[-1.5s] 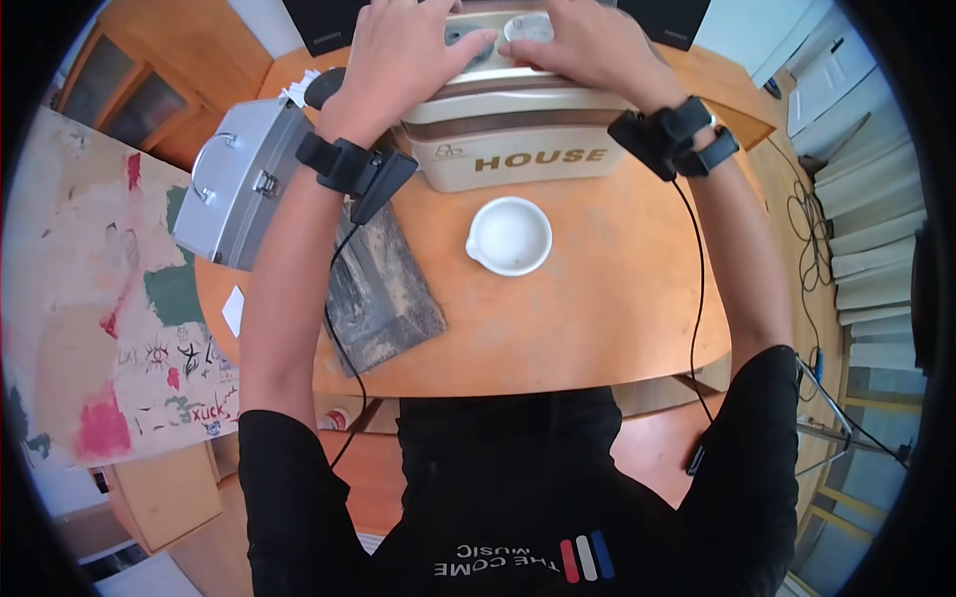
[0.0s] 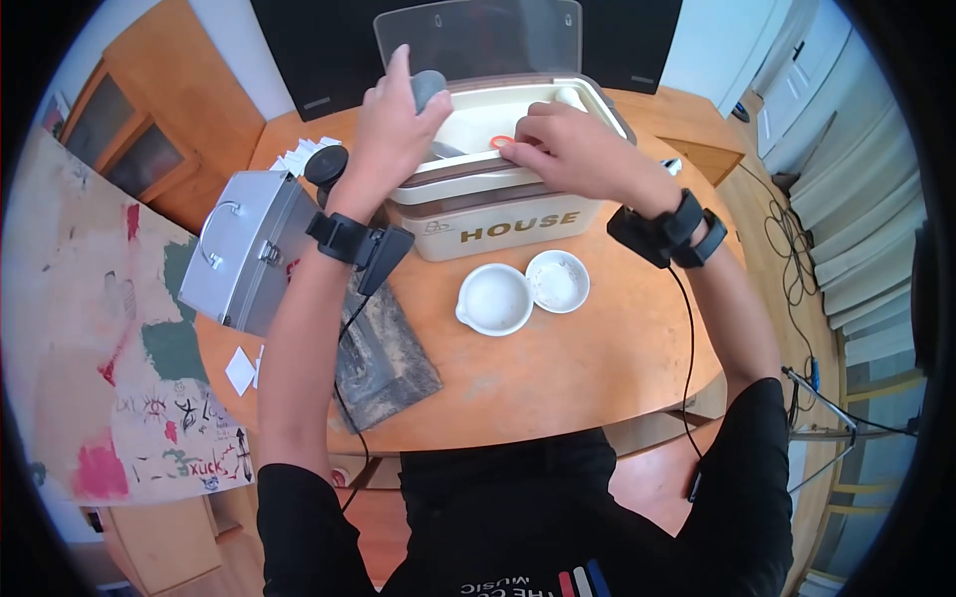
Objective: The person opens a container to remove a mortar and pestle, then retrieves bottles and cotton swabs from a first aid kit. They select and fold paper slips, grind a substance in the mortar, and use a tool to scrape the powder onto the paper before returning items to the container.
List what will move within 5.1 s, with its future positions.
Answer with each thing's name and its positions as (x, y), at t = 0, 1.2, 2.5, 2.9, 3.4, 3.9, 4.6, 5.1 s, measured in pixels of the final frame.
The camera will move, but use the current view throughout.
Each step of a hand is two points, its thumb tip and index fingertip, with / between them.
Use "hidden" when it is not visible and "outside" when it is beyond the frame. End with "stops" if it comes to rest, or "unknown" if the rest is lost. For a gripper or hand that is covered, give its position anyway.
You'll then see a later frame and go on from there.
gray stone grinding wheel: (429, 91) (372, 216) (426, 295) (433, 283) stops
wooden axle stick: hidden (414, 219) hidden (425, 286) (423, 285) (441, 290) stops
orange-handled scissors: (500, 143) (500, 143) (500, 143) (497, 141) (492, 138) (509, 176) (690, 240) (723, 260)
metal spoon: (448, 151) (448, 151) (448, 151) (448, 151) (448, 151) (448, 151) (486, 141) (514, 134)
left hand: (442, 93)/(401, 53) (355, 193)/(390, 162) (444, 321)/(421, 281) (428, 304)/(420, 268) (425, 306)/(418, 266) (415, 205)/(404, 182) (508, 161)/(474, 161) (503, 145)/(484, 153)
right hand: (510, 143)/(530, 147) (467, 228)/(445, 211) (443, 294)/(435, 269) (478, 134)/(486, 117) (500, 148)/(513, 141) (521, 188)/(521, 181) (687, 244)/(693, 240) (723, 259)/(727, 258)

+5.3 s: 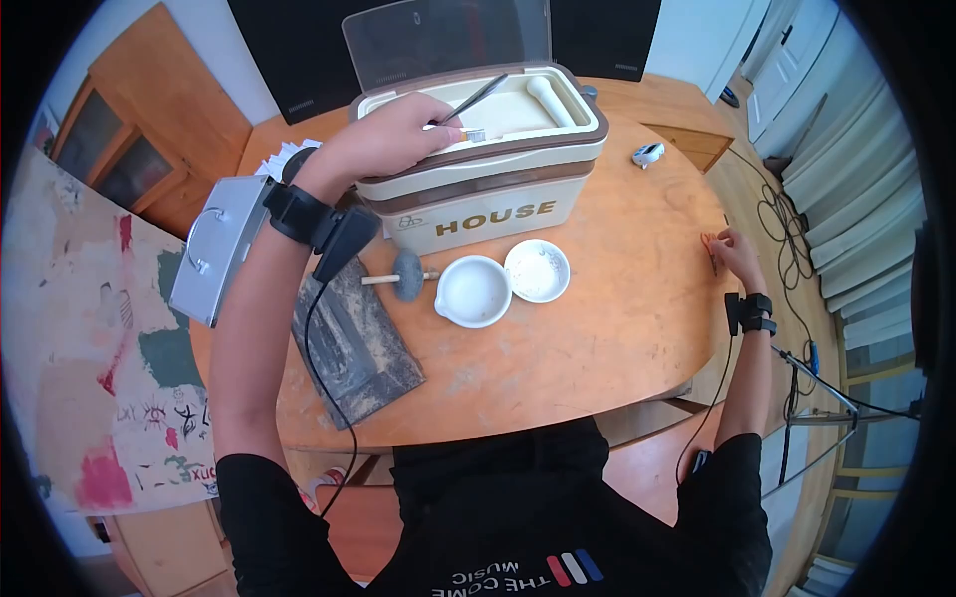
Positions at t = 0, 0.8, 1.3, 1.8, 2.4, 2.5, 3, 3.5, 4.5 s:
metal spoon: (463, 106) (521, 231) (503, 248) (494, 288) (494, 279) (494, 279) (494, 279) (508, 267) (589, 243)
small wooden-handled brush: (469, 136) (534, 256) (513, 278) (494, 305) (515, 288) (515, 288) (515, 288) (515, 288) (607, 243)
white ceramic pestle: (548, 101) hidden hidden hidden (538, 89) (542, 105) (559, 189) (569, 265) hidden
left hand: (461, 132)/(451, 136) (510, 257)/(495, 256) (504, 269)/(495, 279) (490, 281)/(488, 285) (463, 149)/(452, 130) (468, 158)/(459, 139) (471, 165)/(460, 147) (487, 305)/(469, 278) (582, 261)/(569, 250)
right hand: (712, 242)/(717, 242) (569, 260)/(554, 235) (546, 279)/(535, 272) (530, 293)/(521, 289) (554, 95)/(553, 84) (532, 90)/(538, 82) (536, 84)/(552, 88) (586, 282)/(577, 260) (577, 278)/(583, 254)

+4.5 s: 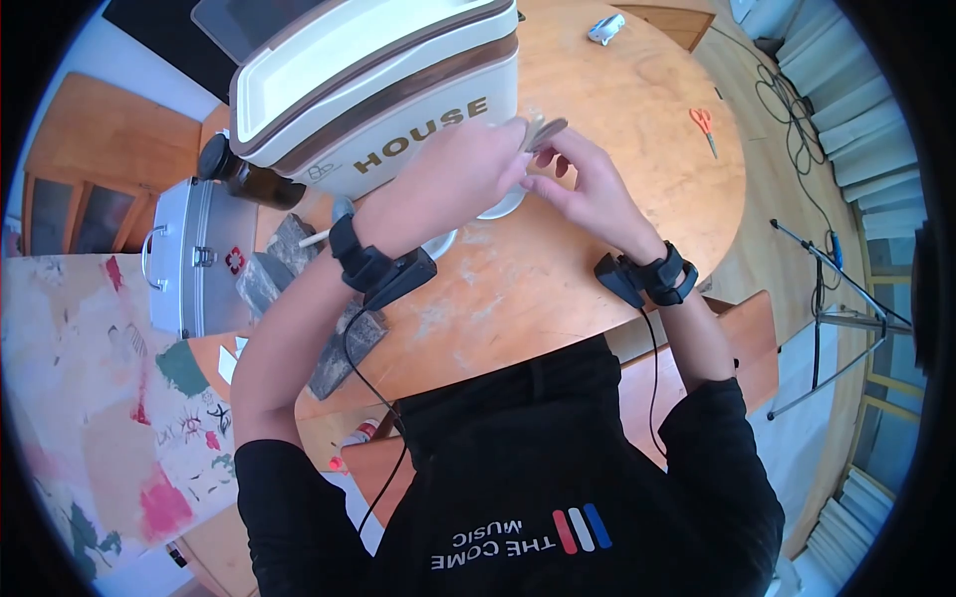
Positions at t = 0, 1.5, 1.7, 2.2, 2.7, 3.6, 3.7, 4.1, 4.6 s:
metal spoon: (538, 137) (519, 206) stops
slim metal scraping tool: hidden (506, 231) (479, 235) (474, 243) (492, 237) (506, 212) stops
small wooden-handled brush: (548, 131) (497, 280) (499, 265) (490, 260) (525, 252) (494, 158) (528, 167) stops
left hand: (524, 161)/(505, 151) (428, 222)/(433, 201) (436, 209)/(439, 189) (422, 211)/(426, 190) (412, 202)/(412, 186) (373, 204)/(375, 184) (282, 163)/(284, 157) (279, 112)/(274, 116) (243, 93)/(230, 74)
right hand: (525, 182)/(527, 152) (517, 284)/(526, 273) (514, 277)/(518, 271) (506, 272)/(505, 266) (533, 274)/(532, 267) (490, 147)/(501, 142) (477, 86)/(484, 82) (395, 22)/(426, 22) outside

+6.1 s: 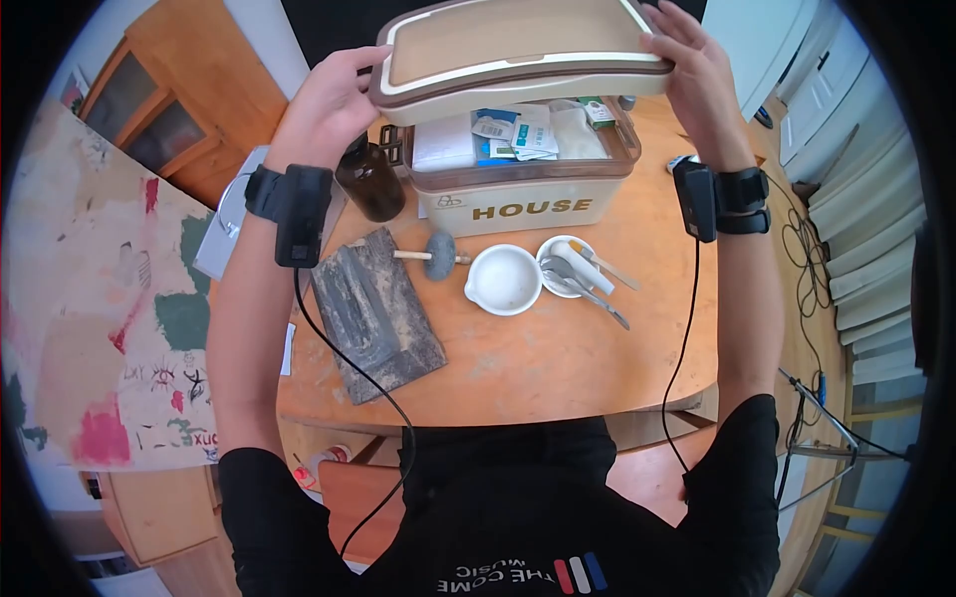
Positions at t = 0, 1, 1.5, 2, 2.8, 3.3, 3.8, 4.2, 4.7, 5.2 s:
cream storage box top tray: (520, 52) (320, 108) (382, 98) (408, 72) (407, 102) (385, 90) (377, 118) (382, 120) (381, 113) (348, 113)
translucent hinged box lid: (515, 33) (319, 99) (378, 79) (414, 47) (413, 83) (392, 66) (365, 102) (371, 102) (377, 93) (344, 94)
small green and white box: (597, 112) (705, 189) (730, 212) hidden hidden hidden (735, 220) stops
clear bag of white cotton: (577, 131) (577, 131) (577, 131) (577, 131) (718, 214) hidden hidden hidden hidden (716, 220)
stack of blue and white packets: (514, 134) (514, 134) (514, 134) (514, 134) (514, 134) (514, 134) (511, 138) (511, 143) (529, 132) (721, 188)
left hand: (385, 48)/(402, 50) (266, 117)/(291, 97) (290, 116)/(316, 105) (298, 103)/(326, 96) (293, 158)/(300, 132) (259, 138)/(292, 122) (242, 162)/(271, 146) (244, 164)/(273, 148) (244, 153)/(275, 137) (285, 221)/(254, 161)
right hand: (648, 28)/(647, 2) (607, 97)/(587, 74) (734, 216)/(726, 200) (595, 109)/(589, 82) (730, 196)/(728, 196) (563, 93)/(570, 85) (500, 149)/(500, 118) (495, 147)/(484, 115) (513, 109)/(511, 96) (720, 180)/(723, 166)

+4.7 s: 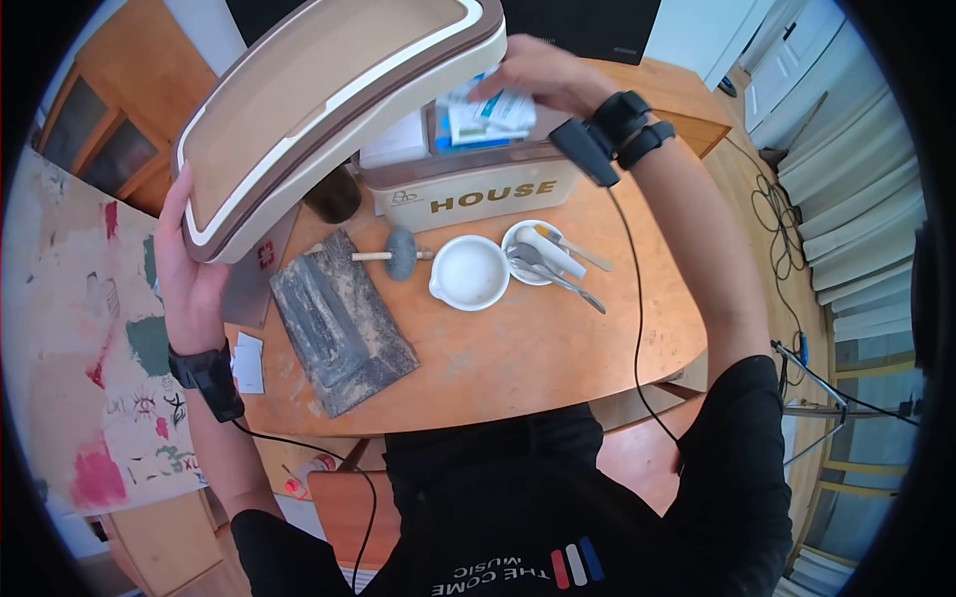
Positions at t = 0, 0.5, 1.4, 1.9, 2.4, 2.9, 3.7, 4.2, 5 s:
cream storage box top tray: (329, 109) (310, 111) (279, 128) (284, 130) (282, 125) (287, 133) (287, 127) (271, 130) (278, 97)
translucent hinged box lid: (317, 90) (278, 95) (254, 112) (261, 118) (264, 115) (262, 115) (266, 112) (253, 116) (255, 84)
stack of blue and white packets: (485, 115) (692, 161) (642, 176) (657, 179) (662, 179) (647, 179) stops
small blue and white sachets: hidden hidden hidden hidden (632, 219) (639, 222) (631, 242) (695, 153) (688, 157)
left hand: (184, 172)/(215, 149) (232, 240)/(194, 180) (207, 263)/(168, 207) (213, 272)/(180, 209) (208, 275)/(170, 214) (210, 273)/(175, 210) (213, 271)/(178, 211) (202, 287)/(168, 209) (187, 202)/(180, 170)
right hand: (467, 92)/(464, 79) (691, 153)/(692, 137) (619, 191)/(639, 163) (612, 188)/(619, 167) (604, 191)/(614, 171) (640, 211)/(645, 199) (633, 237)/(636, 227) (698, 150)/(701, 151) (516, 54)/(527, 65)

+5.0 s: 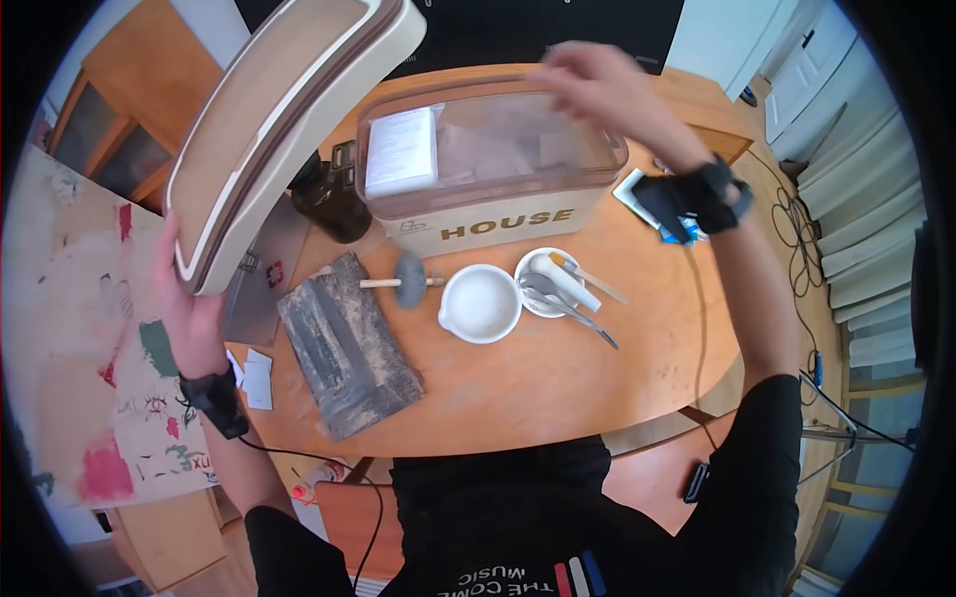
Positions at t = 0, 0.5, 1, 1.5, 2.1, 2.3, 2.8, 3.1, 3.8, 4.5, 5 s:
cream storage box top tray: (279, 119) (250, 145) (269, 128) (368, 115) (495, 94) (491, 104) (482, 112) (482, 114) (485, 122) stops
translucent hinged box lid: (254, 107) (226, 134) (245, 112) (352, 100) (493, 77) (489, 92) (480, 97) (480, 99) (484, 107) stops
white gauze pack: (402, 151) (398, 133) (563, 85) (617, 216) (625, 216) stops
silver first aid case: (261, 276) (261, 276) (261, 276) (261, 276) (261, 276) (261, 276) (261, 276) (261, 276) (229, 268) (238, 264) (210, 256)
left hand: (187, 235)/(181, 198) (208, 308)/(160, 251) (219, 274)/(182, 220) (241, 170)/(265, 154) (361, 77)/(377, 71) (368, 95)/(385, 86) (369, 113)/(371, 104) (358, 121)/(355, 115) (261, 263)/(257, 249) (225, 259)/(201, 250) (142, 238)/(131, 216)
right hand: (531, 74)/(543, 85) (419, 118)/(424, 122) (610, 65)/(586, 54) (646, 212)/(635, 202) (639, 77)/(629, 65) (627, 101)/(622, 81) (617, 103)/(610, 82) (622, 106)/(616, 86) (712, 198)/(698, 154) (735, 343)/(729, 301) (692, 342)/(691, 305)

